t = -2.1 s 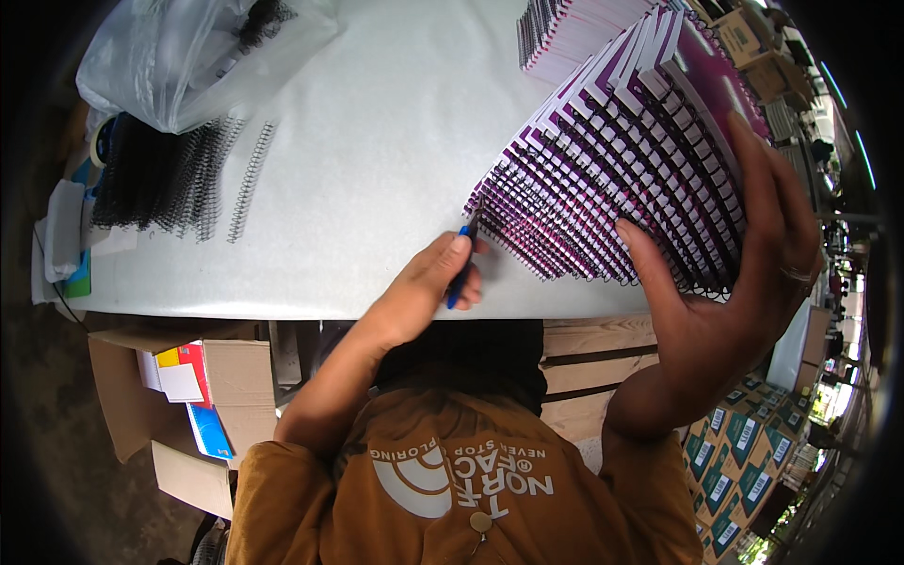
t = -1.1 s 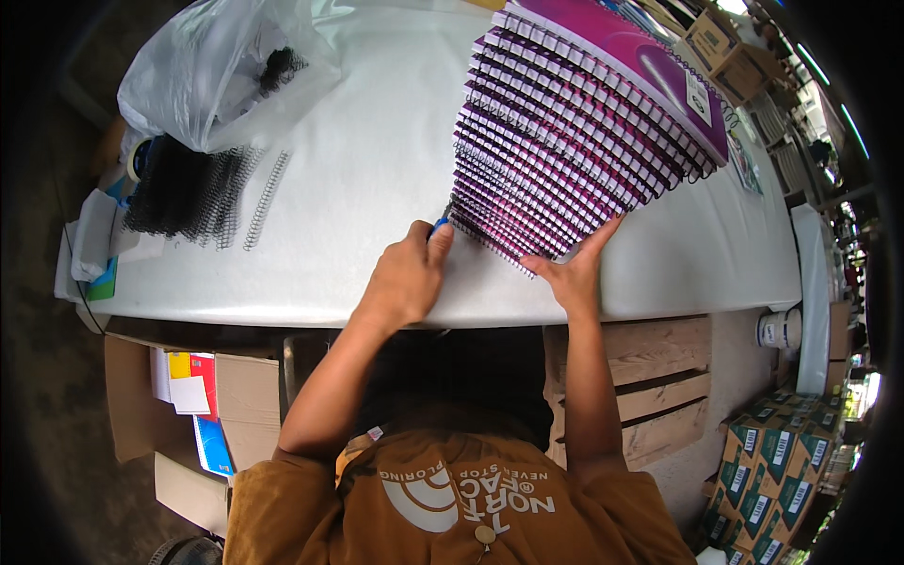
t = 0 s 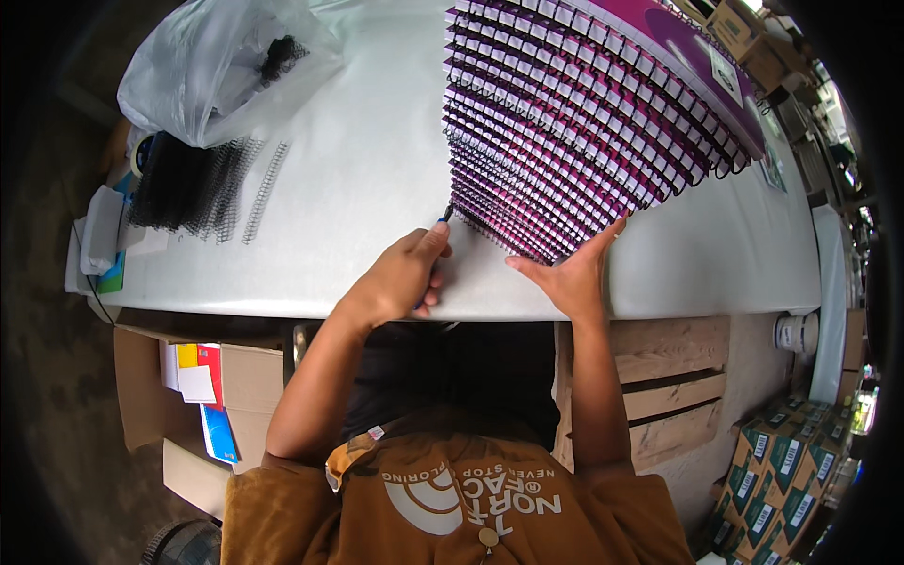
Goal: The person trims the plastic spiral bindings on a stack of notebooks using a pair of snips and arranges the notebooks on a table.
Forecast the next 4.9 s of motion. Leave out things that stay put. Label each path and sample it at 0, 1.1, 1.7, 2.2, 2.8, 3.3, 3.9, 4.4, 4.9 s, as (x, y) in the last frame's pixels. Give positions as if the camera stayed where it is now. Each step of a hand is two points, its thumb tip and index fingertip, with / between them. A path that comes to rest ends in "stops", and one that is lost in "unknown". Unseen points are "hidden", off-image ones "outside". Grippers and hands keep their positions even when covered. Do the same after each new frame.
stack of purple spiral notebooks: (579, 120) (583, 120) (569, 136) (563, 127) (539, 115) (493, 112) (476, 101) (469, 80) (477, 88)
blue-handled snips: (445, 218) (424, 269) (438, 271) (438, 247) (263, 180) stops
left hand: (438, 226)/(447, 258) (421, 221)/(471, 253) (426, 214)/(458, 259) (429, 255)/(404, 223) (445, 158)/(465, 147) (428, 138)/(463, 144) (403, 140)/(438, 143) (387, 107)/(434, 106) (331, 41)/(427, 41)
right hand: (518, 251)/(626, 199) (516, 244)/(617, 191) (516, 245)/(617, 185) (574, 243)/(660, 197) (590, 113)/(529, 128) (559, 187)/(540, 166) (574, 181)/(575, 151) (615, 158)/(628, 122) (675, 164)/(693, 104)

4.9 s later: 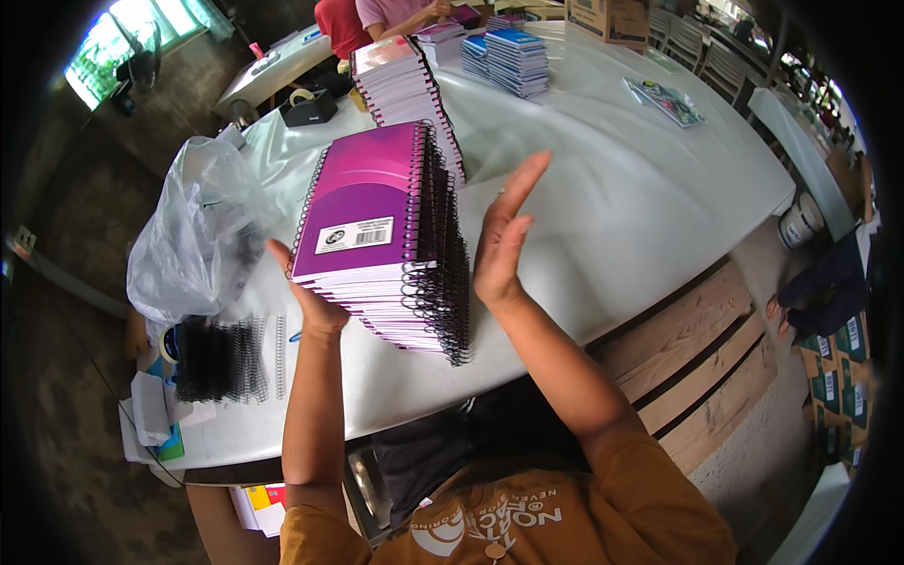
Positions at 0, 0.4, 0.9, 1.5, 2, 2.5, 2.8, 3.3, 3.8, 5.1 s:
stack of purple spiral notebooks: (384, 237) (372, 242) (355, 251) (471, 218) (421, 220) (435, 227) (434, 229) (434, 229) (423, 228) (373, 254)
blue-handled snips: (295, 338) (295, 338) (295, 338) (295, 338) (295, 338) (295, 338) (295, 338) (295, 338) (295, 338) (319, 350)
left hand: (277, 247)/(339, 215) (246, 231)/(315, 182) (216, 244)/(282, 165) (372, 373)/(387, 352) (373, 334)/(395, 309) (348, 267)/(400, 260) (348, 295)/(341, 275) (332, 341)/(303, 320) (282, 185)/(310, 204) (333, 367)/(306, 343)
right hand: (499, 239)/(522, 159) (464, 250)/(513, 123) (465, 209)/(501, 82) (484, 195)/(445, 220) (476, 217)/(455, 221) (528, 260)/(510, 241) (565, 252)/(550, 229) (474, 226)/(506, 127) (469, 214)/(493, 139) (334, 563)/(329, 552)

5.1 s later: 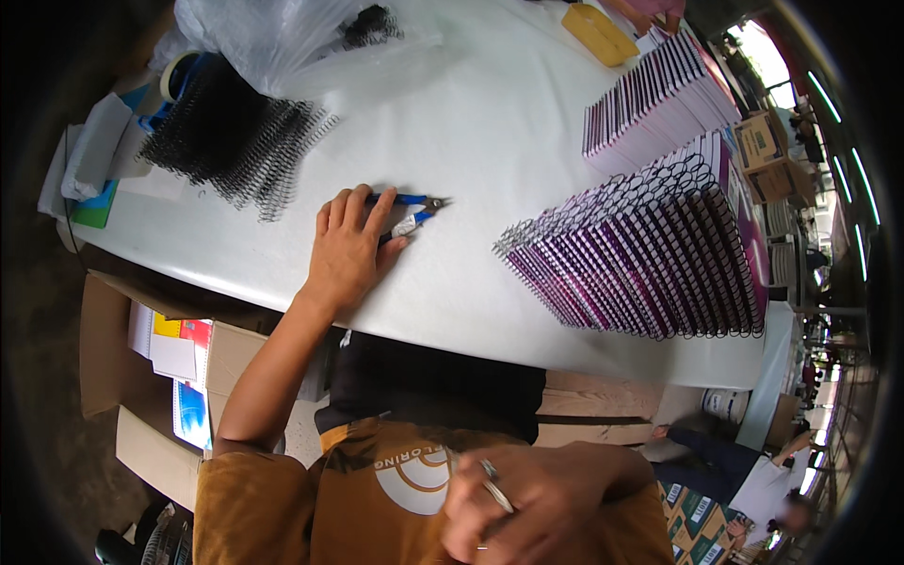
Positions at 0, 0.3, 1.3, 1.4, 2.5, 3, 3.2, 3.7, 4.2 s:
blue-handled snips: (408, 212) (416, 222) (495, 311) (501, 309) (500, 296) (505, 305) (508, 295) stops
left hand: (398, 236)/(389, 188) (419, 245)/(435, 242) (492, 281)/(516, 310) (494, 281)/(519, 308) (490, 271)/(525, 306) (495, 275)/(527, 311) (501, 266)/(528, 301) stops
right hand: outside/(477, 564) (461, 285)/(458, 248) (499, 238)/(494, 229) (502, 238)/(497, 229) (510, 231)/(500, 227) (520, 233)/(509, 232) (520, 232)/(508, 228) (519, 224)/(508, 219) (536, 222)/(524, 216)

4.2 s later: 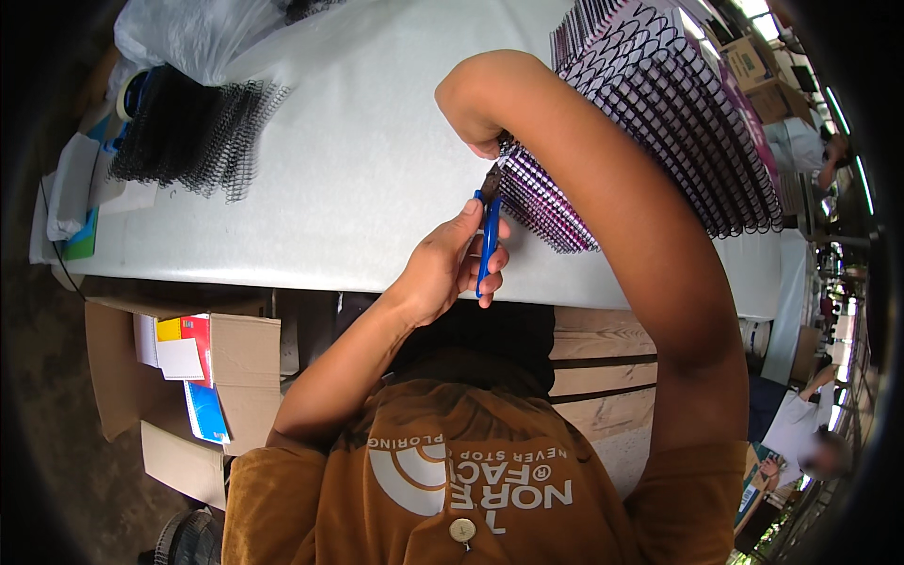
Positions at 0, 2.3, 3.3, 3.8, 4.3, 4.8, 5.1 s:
blue-handled snips: (487, 226) (527, 208) (530, 202) (540, 197) (551, 190) stops
left hand: (468, 196)/(513, 235) (479, 179)/(546, 225) (503, 162)/(566, 207) (506, 154)/(572, 205) (513, 140)/(584, 198) (527, 142)/(591, 196) (510, 149)/(587, 203)

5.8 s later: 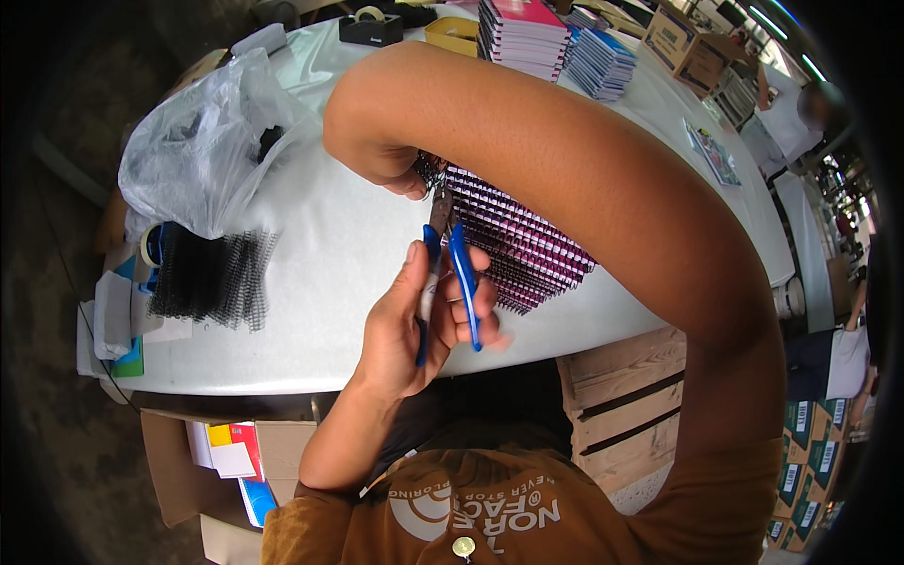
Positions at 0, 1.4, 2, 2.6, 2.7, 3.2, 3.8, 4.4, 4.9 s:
blue-handled snips: (445, 261) (447, 254) (438, 259) (446, 262) (440, 262) (457, 257) (347, 281) (332, 305) (332, 305)
bunch of black spiral offcuts: (428, 168) hidden hidden hidden hidden hidden (272, 161) (347, 299) (272, 137)
left hand: (406, 237)/(485, 249) (405, 236)/(486, 254) (386, 238)/(478, 252) (397, 234)/(495, 241) (386, 235)/(483, 248) (404, 233)/(511, 238) (359, 300)/(328, 279) (330, 282)/(348, 261) (264, 149)/(270, 144)
right hand: (435, 185)/(416, 169) (435, 172)/(411, 163) (414, 178)/(404, 163) (402, 176)/(408, 160) (402, 177)/(407, 161) (380, 172)/(375, 148) (256, 214)/(253, 173) (324, 316)/(319, 276) outside/(282, 564)

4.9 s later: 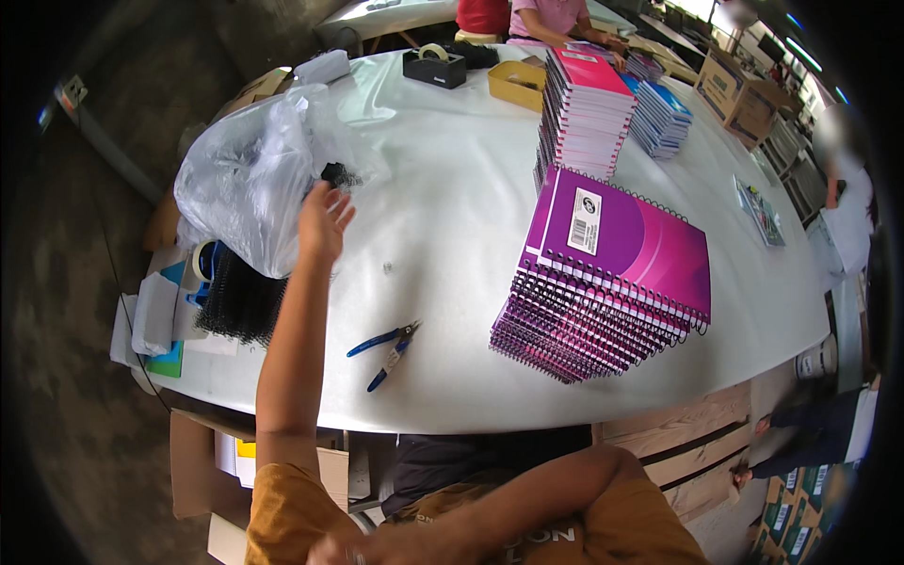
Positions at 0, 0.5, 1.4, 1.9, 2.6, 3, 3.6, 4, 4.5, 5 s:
blue-handled snips: (388, 350) (388, 350) (396, 346) (529, 339) (509, 315) (505, 343) (504, 314) (510, 316) (510, 326) (509, 337)
left hand: (327, 187)/(334, 180) (368, 281)/(384, 267) (389, 360)/(427, 341) (496, 329)/(577, 336) (496, 327)/(523, 321) (461, 322)/(544, 345) (518, 333)/(507, 321) (507, 338)/(514, 333) (516, 349)/(511, 332) (508, 354)/(517, 336)
right hand: outside outside (612, 296)/(624, 274) (612, 283)/(621, 268) (601, 294)/(615, 261) (596, 296)/(617, 259) (598, 301)/(621, 256) (594, 311)/(618, 253) (591, 323)/(618, 252) (589, 333)/(619, 253)

